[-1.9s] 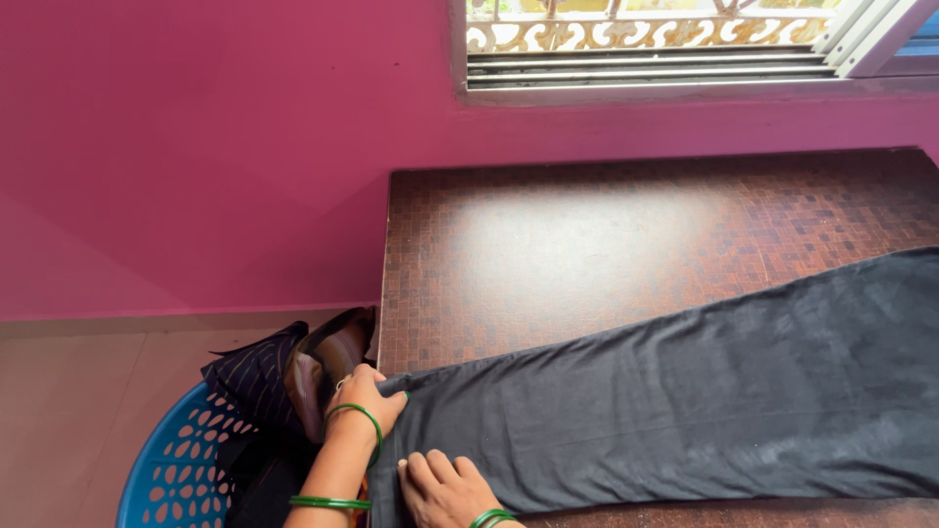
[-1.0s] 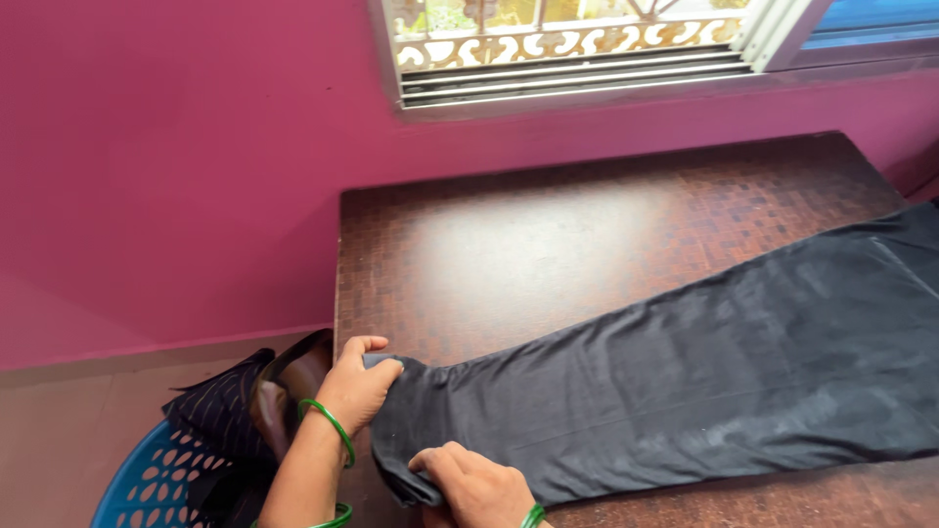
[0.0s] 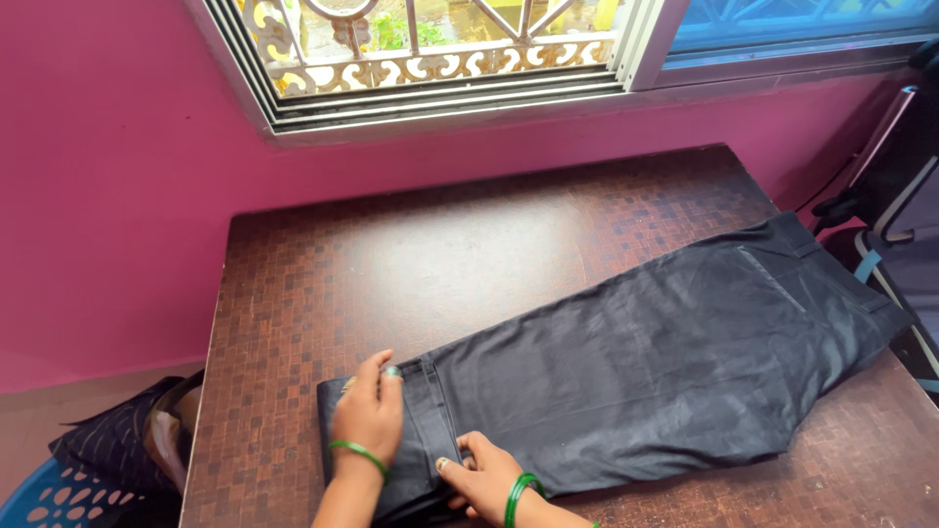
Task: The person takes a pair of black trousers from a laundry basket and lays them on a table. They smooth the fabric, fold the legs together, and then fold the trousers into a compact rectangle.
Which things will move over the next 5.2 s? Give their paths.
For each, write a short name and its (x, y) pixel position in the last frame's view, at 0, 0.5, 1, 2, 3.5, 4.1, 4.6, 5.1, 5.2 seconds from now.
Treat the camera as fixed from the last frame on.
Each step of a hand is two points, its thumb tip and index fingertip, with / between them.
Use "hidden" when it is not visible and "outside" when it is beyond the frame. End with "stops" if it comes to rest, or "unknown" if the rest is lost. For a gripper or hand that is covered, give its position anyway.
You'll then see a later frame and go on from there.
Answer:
left hand: (391, 377)/(384, 356) (394, 429)/(366, 384) (405, 435)/(372, 391) (399, 444)/(369, 392) (393, 441)/(367, 392) (389, 437)/(367, 394) (412, 430)/(401, 380) (425, 427)/(430, 382) (425, 428)/(431, 382)
right hand: (438, 466)/(452, 452) (455, 460)/(469, 432) (467, 464)/(472, 405) (396, 444)/(393, 387) (424, 492)/(410, 430) (451, 524)/(430, 469) (461, 498)/(429, 470) stops

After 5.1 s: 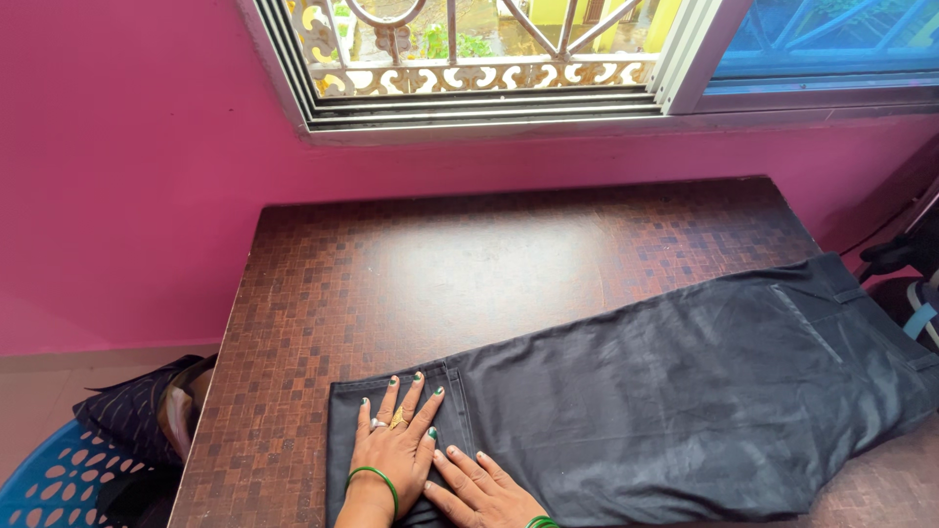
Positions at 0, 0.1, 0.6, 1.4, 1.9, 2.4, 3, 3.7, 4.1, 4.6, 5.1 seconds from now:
black trousers: (638, 406) (638, 406) (638, 406) (635, 407) (656, 401) (653, 398) (652, 401) stops
left hand: (427, 435)/(438, 390) (427, 435)/(438, 390) (428, 435)/(432, 388) (437, 426)/(423, 373) (462, 412)/(447, 357) (469, 421)/(447, 371) (471, 431)/(449, 371) (464, 445)/(447, 385) (460, 435)/(449, 385) (463, 438)/(441, 385) (463, 431)/(440, 379)
right hand: (455, 512)/(429, 483) (456, 512)/(429, 482) (456, 509)/(463, 440) (479, 443)/(482, 406) (572, 430)/(571, 398) (574, 445)/(582, 404) (579, 451)/(580, 398) (464, 457)/(465, 402) (463, 448)/(475, 393) (496, 421)/(514, 368) (497, 418)/(518, 367)

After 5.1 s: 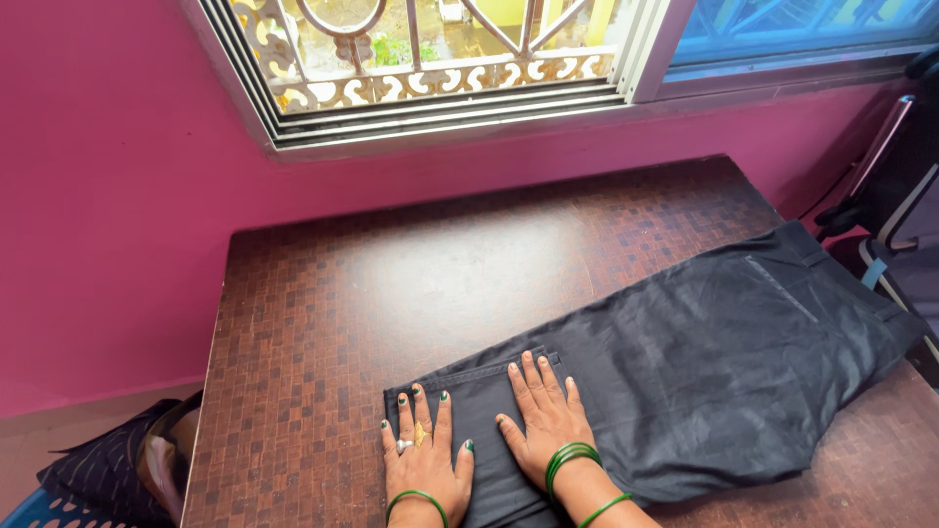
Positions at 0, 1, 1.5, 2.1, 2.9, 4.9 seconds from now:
left hand: (468, 436)/(440, 386) (475, 429)/(449, 378) (526, 427)/(508, 379) (509, 428)/(502, 384) (473, 435)/(457, 386) (405, 408)/(398, 412)
right hand: (500, 418)/(515, 365) (505, 419)/(513, 362) (527, 428)/(534, 371) (530, 453)/(536, 394) (519, 465)/(526, 404) (413, 524)/(415, 496)

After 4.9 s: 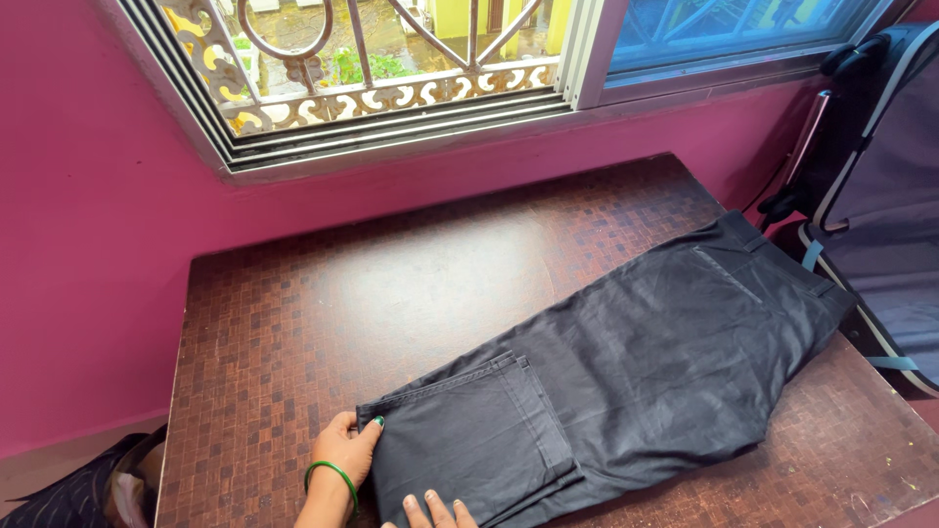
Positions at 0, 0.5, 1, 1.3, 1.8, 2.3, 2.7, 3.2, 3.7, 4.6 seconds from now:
black trousers: (609, 374) (609, 378) (554, 392) (554, 398) (592, 371) (615, 348) (596, 352) (597, 349) (590, 354) (586, 347)
left hand: (379, 422)/(372, 427) (377, 421)/(371, 425) (295, 432)/(292, 427) (287, 410)/(273, 388) (402, 330)/(386, 302) (533, 294)/(519, 279) (572, 318)/(549, 308) (561, 342)/(537, 312) (548, 355)/(525, 320) (548, 317)/(532, 307)
right hand: outside/(395, 510) (397, 527)/(391, 506) (391, 526)/(375, 509) (389, 513)/(373, 491) (481, 465)/(471, 422) (615, 408)/(614, 354) (634, 421)/(619, 373) (629, 417)/(610, 381) (617, 416)/(604, 375) (616, 402)/(603, 370)

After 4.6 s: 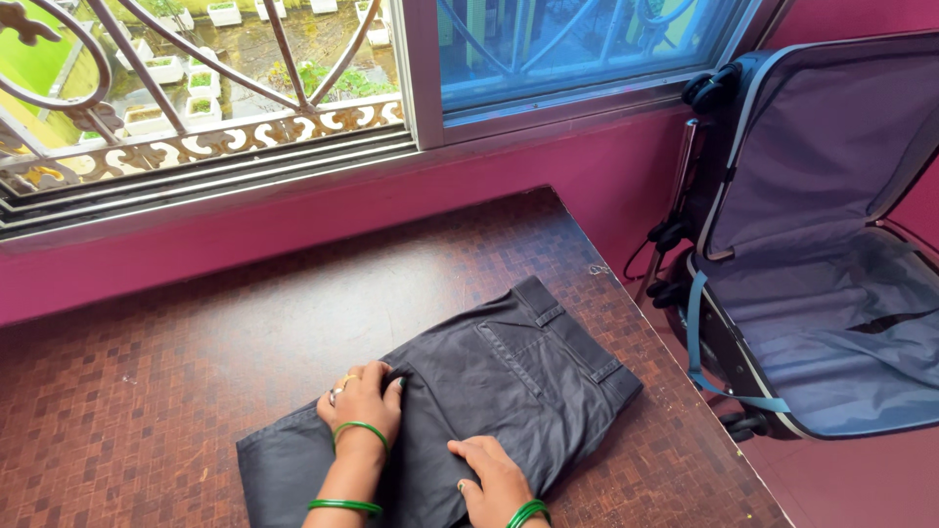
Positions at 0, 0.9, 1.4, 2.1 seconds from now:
left hand: (399, 384)/(385, 372) (400, 447)/(393, 397) (405, 409)/(395, 370) (343, 515)/(317, 466)
right hand: (465, 484)/(452, 446) (413, 496)/(414, 427) (418, 496)/(419, 425) outside/(360, 519)

